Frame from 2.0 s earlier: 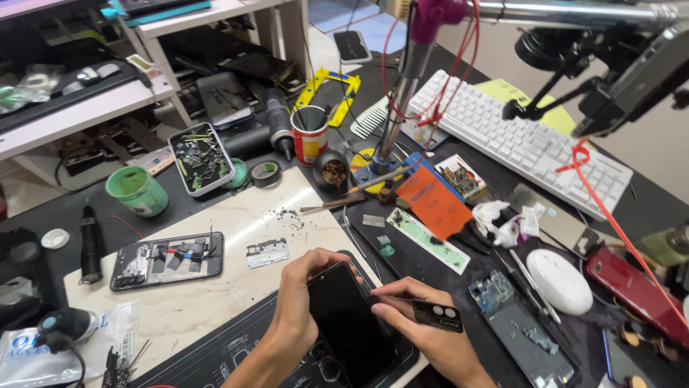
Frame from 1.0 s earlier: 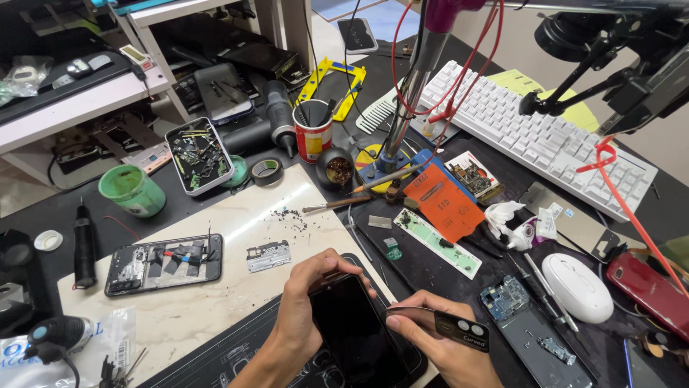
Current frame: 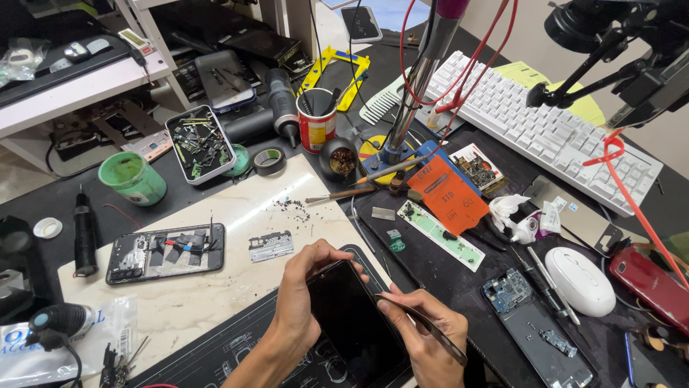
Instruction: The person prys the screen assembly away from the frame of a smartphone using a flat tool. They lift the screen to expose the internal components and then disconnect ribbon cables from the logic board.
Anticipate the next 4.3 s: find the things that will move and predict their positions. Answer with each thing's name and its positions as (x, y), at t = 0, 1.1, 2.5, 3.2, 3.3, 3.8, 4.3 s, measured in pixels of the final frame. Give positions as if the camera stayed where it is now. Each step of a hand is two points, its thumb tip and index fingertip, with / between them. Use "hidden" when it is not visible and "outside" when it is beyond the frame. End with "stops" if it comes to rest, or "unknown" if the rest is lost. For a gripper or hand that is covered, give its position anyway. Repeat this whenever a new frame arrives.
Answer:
black smartphone with dark screen: (353, 321) (353, 317) (349, 300) (348, 297) (347, 298) (342, 295) (340, 294)
flat metal pry tool with black label: (425, 323) (437, 301) (433, 305) (428, 305) (432, 307) (422, 303) (407, 285)
left hand: (322, 246)/(346, 260) (329, 242)/(359, 263) (309, 237)/(341, 254) (313, 229)/(337, 250) (315, 231)/(339, 252) (313, 231)/(335, 251) (300, 219)/(325, 234)
right hand: (386, 306)/(384, 301) (386, 302)/(385, 294) (379, 293)/(379, 287) (375, 287)/(375, 279) (373, 287)/(373, 281) (370, 286)/(370, 277) (369, 287)/(365, 263)

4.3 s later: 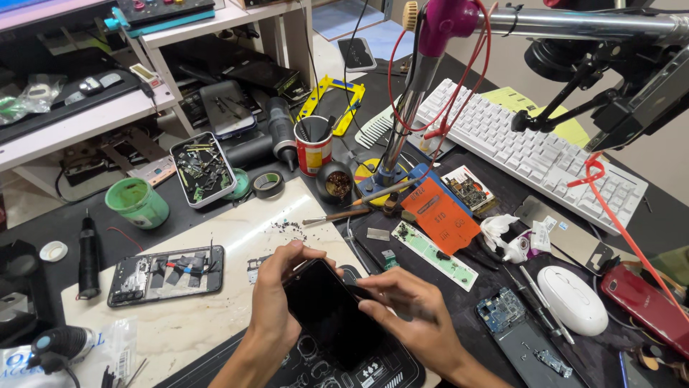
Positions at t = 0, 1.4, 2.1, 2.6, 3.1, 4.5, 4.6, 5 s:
black smartphone with dark screen: (334, 315) (343, 326) (341, 329) (341, 332) (339, 330) (343, 333) (341, 334) (348, 336)
flat metal pry tool with black label: (398, 305) (415, 310) (414, 289) (417, 288) (412, 306) (408, 308) (411, 306) (418, 306)
left hand: (295, 243)/(319, 256) (308, 250)/(332, 263) (310, 252)/(331, 268) (311, 253)/(329, 272) (311, 250)/(338, 270) (312, 254)/(333, 274) (311, 253)/(332, 274) (318, 255)/(340, 282)
right hand: (362, 307)/(357, 284) (366, 309)/(362, 297) (369, 305)/(366, 301) (371, 309)/(368, 304) (366, 311)/(376, 314) (359, 313)/(360, 304) (363, 321)/(367, 310) (373, 312)/(375, 309)

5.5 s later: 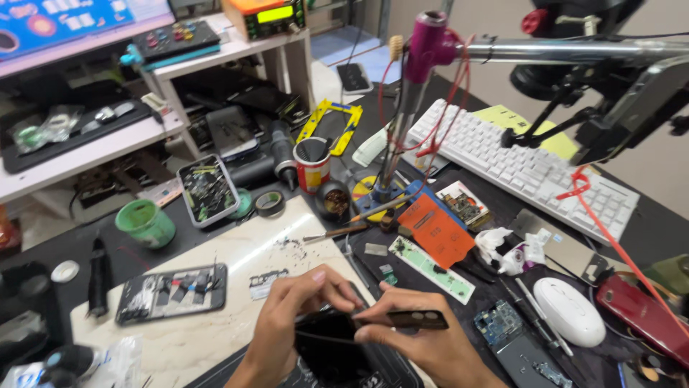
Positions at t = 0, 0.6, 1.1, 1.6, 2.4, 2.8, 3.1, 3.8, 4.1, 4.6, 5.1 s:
black smartphone with dark screen: (336, 350) (345, 312) (345, 310) (347, 318) (350, 317) (351, 317) (354, 320) (361, 327) (365, 329) (364, 331) (367, 336)
flat metal pry tool with black label: (402, 319) (410, 299) (411, 307) (408, 311) (407, 302) (408, 302) (410, 297) (415, 289) (416, 287) (408, 286) (419, 328)
left hand: (317, 272)/(341, 312) (367, 319)/(327, 257) (365, 333)/(350, 254) (366, 342)/(350, 271) (370, 341)/(350, 272) (371, 344)/(353, 273) (373, 346)/(356, 274) (377, 354)/(369, 278) (377, 360)/(373, 285) (372, 361)/(374, 288) (355, 374)/(375, 294)
right hand: (362, 337)/(362, 327) (379, 308)/(376, 304) (385, 315)/(382, 307) (385, 313)/(383, 316) (381, 302)/(375, 303) (382, 301)/(377, 300) (384, 298)/(380, 296) (391, 299)/(386, 292) (393, 300)/(390, 295) (388, 302)/(388, 297) (416, 314)/(414, 319)

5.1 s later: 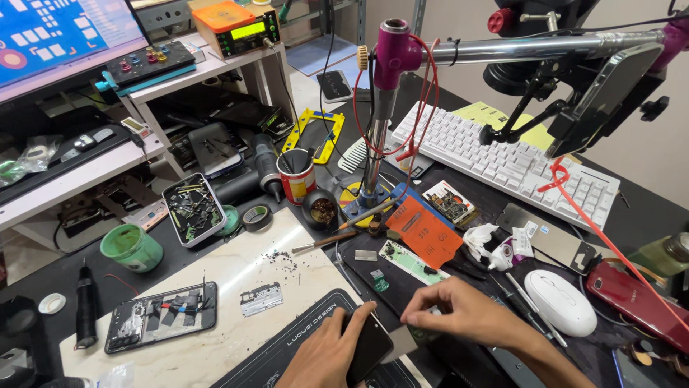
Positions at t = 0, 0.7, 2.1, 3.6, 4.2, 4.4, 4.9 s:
black smartphone with dark screen: (364, 347) (373, 360) (366, 343) (369, 346) (379, 364) (382, 369) (389, 374)
flat metal pry tool with black label: (413, 335) (414, 378) (412, 338) (407, 332) (410, 343) (407, 347) (413, 353)
left hand: (354, 387)/(369, 304) (354, 374)/(365, 322) (382, 368)/(356, 307) (382, 376)/(364, 316) outside/(368, 328) (366, 368)/(373, 331) (375, 363)/(380, 340)
right hand: (409, 321)/(408, 326) (408, 369)/(419, 372) (399, 323)/(408, 337) (395, 321)/(402, 332) (393, 332)/(402, 339) (394, 336)/(405, 341) (402, 342)/(410, 345)

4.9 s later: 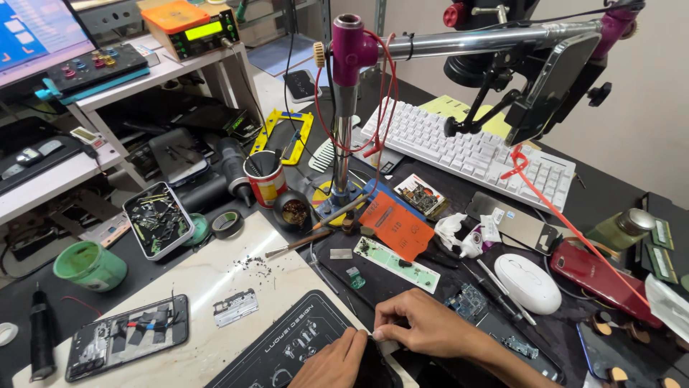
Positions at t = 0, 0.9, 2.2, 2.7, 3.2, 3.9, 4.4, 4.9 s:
black smartphone with dark screen: (369, 370) (367, 363) (360, 359) (357, 338) (306, 324) (307, 328) stops
flat metal pry tool with black label: (390, 346) (389, 350) (391, 331) (406, 297) (395, 298) (383, 307) (392, 314) (371, 318)
left hand: (355, 359)/(360, 336) (359, 355)/(361, 338) outside/(357, 320) (367, 369)/(360, 293) (329, 323)/(341, 285) (330, 334)/(343, 290) (331, 334)/(347, 292) (330, 337)/(347, 294)
right hand: (379, 337)/(387, 339) (378, 339)/(386, 340) (375, 320)/(378, 323) (382, 314)/(376, 297) (376, 310)/(374, 303) (379, 312)/(374, 302) (381, 318)/(370, 311) (379, 325)/(371, 317)

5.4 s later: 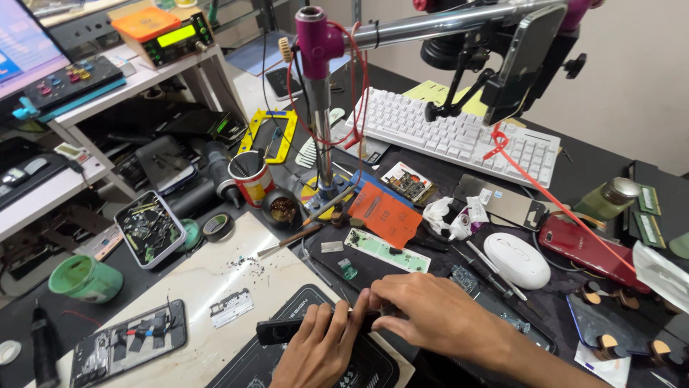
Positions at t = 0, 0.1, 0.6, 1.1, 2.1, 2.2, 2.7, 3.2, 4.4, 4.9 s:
black smartphone with dark screen: (314, 325) (317, 325) (351, 302) (368, 271) (342, 317) (341, 317) (339, 320) (339, 323) (342, 316) (349, 325)
flat metal pry tool with black label: (385, 310) (384, 309) (414, 308) (449, 333) (395, 353) (395, 353) (400, 349) (395, 342) (395, 335) (389, 336)
left hand: (342, 327)/(359, 294) (343, 329)/(359, 296) (362, 339)/(380, 304) (317, 254)/(344, 247) (294, 275)/(353, 270) (293, 275)/(355, 271) (288, 275)/(352, 283) (283, 276)/(355, 288) (301, 269)/(362, 290) (315, 271)/(369, 299)
right hand: (376, 328)/(381, 306) (379, 326)/(383, 304) (403, 324)/(411, 323) (413, 303)/(416, 316) (393, 361)/(407, 366) (389, 362)/(404, 368) (390, 357)/(403, 366) (385, 349)/(397, 360) (377, 336)/(392, 352) (378, 322)/(386, 339)

